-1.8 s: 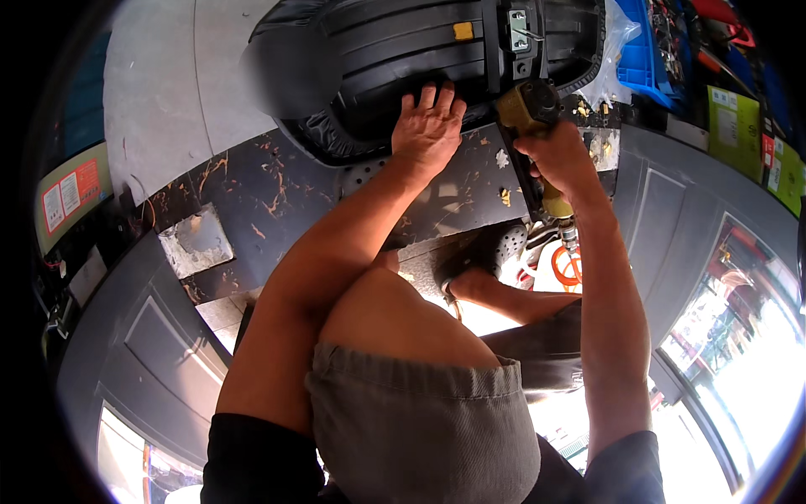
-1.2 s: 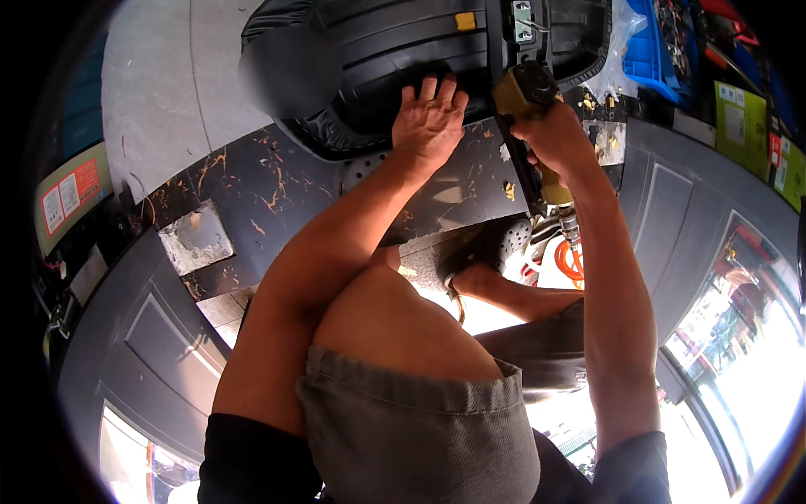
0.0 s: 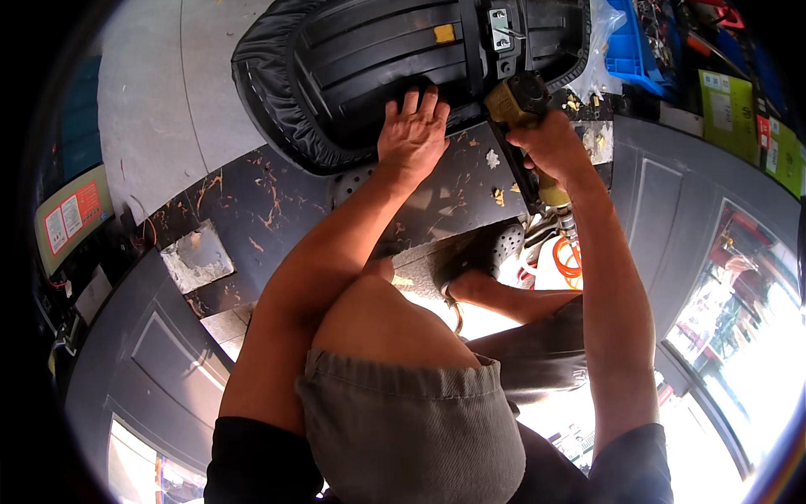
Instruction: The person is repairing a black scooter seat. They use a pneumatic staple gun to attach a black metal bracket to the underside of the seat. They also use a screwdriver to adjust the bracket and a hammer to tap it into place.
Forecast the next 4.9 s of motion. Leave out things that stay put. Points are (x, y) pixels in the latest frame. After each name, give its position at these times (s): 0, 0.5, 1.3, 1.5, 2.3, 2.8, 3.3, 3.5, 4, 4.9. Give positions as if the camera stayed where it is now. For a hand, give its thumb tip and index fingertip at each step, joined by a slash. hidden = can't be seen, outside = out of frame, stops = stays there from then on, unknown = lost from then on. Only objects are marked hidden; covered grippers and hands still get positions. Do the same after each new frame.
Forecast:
gold pneumatic staple gun: (526, 131) (518, 125) (542, 125) (535, 125) (522, 121) (569, 153) (552, 153) (560, 164) stops
black scooter seat with red piping: (411, 60) (413, 65) (412, 59) (413, 61) (415, 58) (449, 32) (481, 16) outside outside (655, 84)
left hand: (442, 139)/(440, 106) (441, 142)/(441, 106) (440, 140)/(438, 106) (441, 139)/(440, 105) (437, 141)/(438, 104) (453, 118)/(470, 84) (479, 62)/(484, 40) outside unknown
right hand: (509, 137)/(516, 130) (502, 131)/(511, 134) (525, 131)/(528, 122) (518, 130)/(522, 123) (511, 127)/(519, 128) (557, 167)/(576, 142) (535, 155)/(549, 137) (541, 87)/(534, 83) (672, 97)/(605, 70) (704, 166)/(656, 111)

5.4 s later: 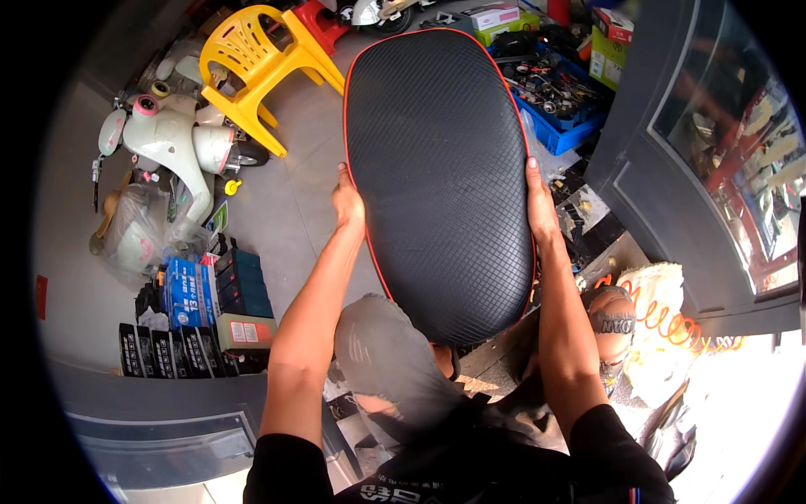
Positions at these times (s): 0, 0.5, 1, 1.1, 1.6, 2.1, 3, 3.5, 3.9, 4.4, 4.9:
gold pneumatic staple gun: (540, 245) (540, 245) (540, 245) (540, 245) (540, 245) (540, 245) (550, 248) (494, 236) (469, 244) (466, 250) (498, 246)
black scooter seat with red piping: (441, 184) (442, 155) (423, 196) (426, 202) (442, 240) (433, 239) (423, 252) stops
left hand: (339, 165)/(365, 171) (335, 155)/(368, 169) (403, 183)/(385, 191) (419, 198)/(399, 201) (471, 258)/(461, 254) (468, 258)/(457, 255) (468, 259)/(461, 257) (472, 256)/(467, 254) (467, 256)/(471, 250) (467, 254)/(470, 251) (474, 265)/(469, 252)
right hand: (534, 158)/(519, 166) (515, 168)/(527, 156) (463, 198)/(443, 207) (449, 205)/(429, 211) (514, 253)/(489, 244) (483, 243)/(492, 238) (544, 262)/(558, 230) (488, 238)/(498, 239) (464, 251)/(475, 253) (462, 259)/(471, 258) (489, 252)/(498, 251)

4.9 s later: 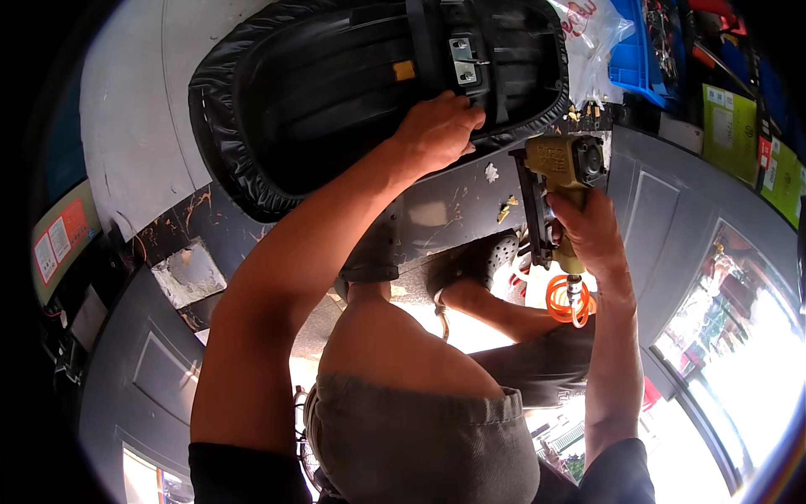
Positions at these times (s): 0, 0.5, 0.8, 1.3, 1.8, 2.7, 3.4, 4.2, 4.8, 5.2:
gold pneumatic staple gun: (560, 192) (515, 160) (509, 159) (511, 174) (497, 176) (515, 203) (510, 224) (509, 214) (512, 203) (511, 201)
black scooter seat with red piping: (382, 88) (382, 90) (381, 93) (398, 97) (387, 105) (407, 110) (444, 98) (463, 106) (454, 105) (442, 110)
left hand: (468, 150)/(472, 126) (461, 136)/(467, 118) (460, 137)/(471, 118) (473, 5)/outside outside (487, 13)/outside (492, 42)/outside (493, 45)/outside (490, 44)/outside (489, 45)/(445, 6)
right hand: (551, 198)/(551, 192) (503, 170)/(508, 166) (503, 168)/(512, 162) (498, 184)/(507, 178) (489, 189)/(496, 178) (506, 206)/(509, 193) (497, 241)/(503, 220) (499, 222)/(499, 211) (504, 220)/(503, 200) (502, 207)/(502, 190)

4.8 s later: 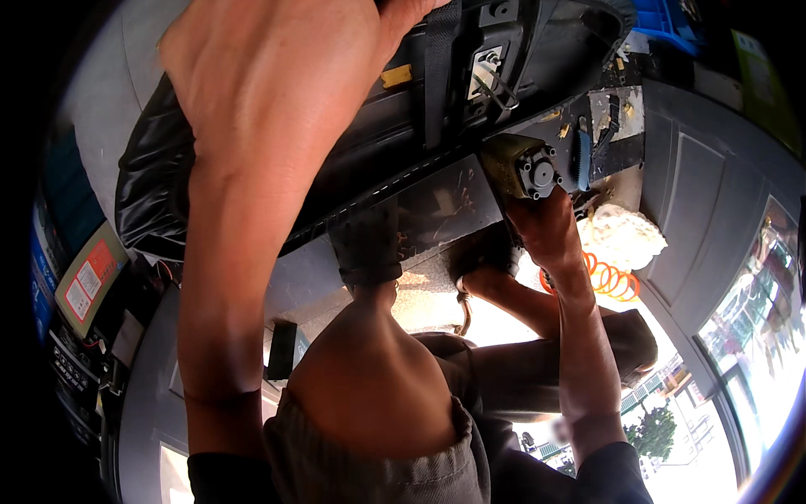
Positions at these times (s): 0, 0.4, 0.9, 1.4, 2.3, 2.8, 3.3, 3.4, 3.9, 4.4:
gold pneumatic staple gun: (524, 184) (522, 181) (549, 189) (533, 181) (543, 186) (536, 173) (570, 191) (570, 183) (607, 207) (585, 159)
black scooter seat with red piping: (375, 98) (368, 107) (386, 107) (378, 104) (413, 104) (402, 104) (400, 84) (393, 79) (414, 64) (398, 65)
left hand: (407, 4)/outside (408, 6)/outside (431, 3)/outside outside outside outside outside outside outside (511, 114)/(509, 105)
right hand: (514, 205)/(512, 181) (510, 191)/(510, 170) (535, 198)/(535, 188) (522, 189)/(520, 172) (535, 195)/(537, 180) (529, 183)/(528, 162) (559, 195)/(561, 171) (564, 193)/(566, 171) (593, 224)/(598, 205) (579, 180)/(583, 169)

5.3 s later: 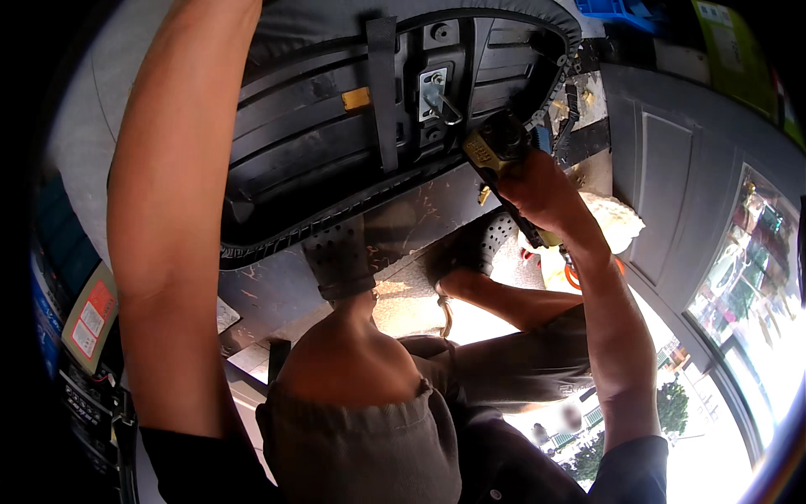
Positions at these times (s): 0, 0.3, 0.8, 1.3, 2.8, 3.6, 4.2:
gold pneumatic staple gun: (505, 169) (508, 177) (505, 178) (510, 190) (515, 181) (533, 190) (528, 194)
black scooter seat with red piping: (355, 113) (361, 124) (362, 135) (362, 138) (370, 124) (376, 126) (376, 123)
left hand: outside (499, 19)/outside (515, 28)/(449, 2) (512, 32)/(445, 2) (518, 43)/(447, 15) (519, 32)/outside (517, 28)/outside
right hand: (502, 182)/(503, 171) (497, 185)/(503, 181) (497, 184)/(503, 190) (498, 198)/(499, 189) (502, 192)/(508, 184) (517, 196)/(516, 182) (516, 203)/(518, 185)

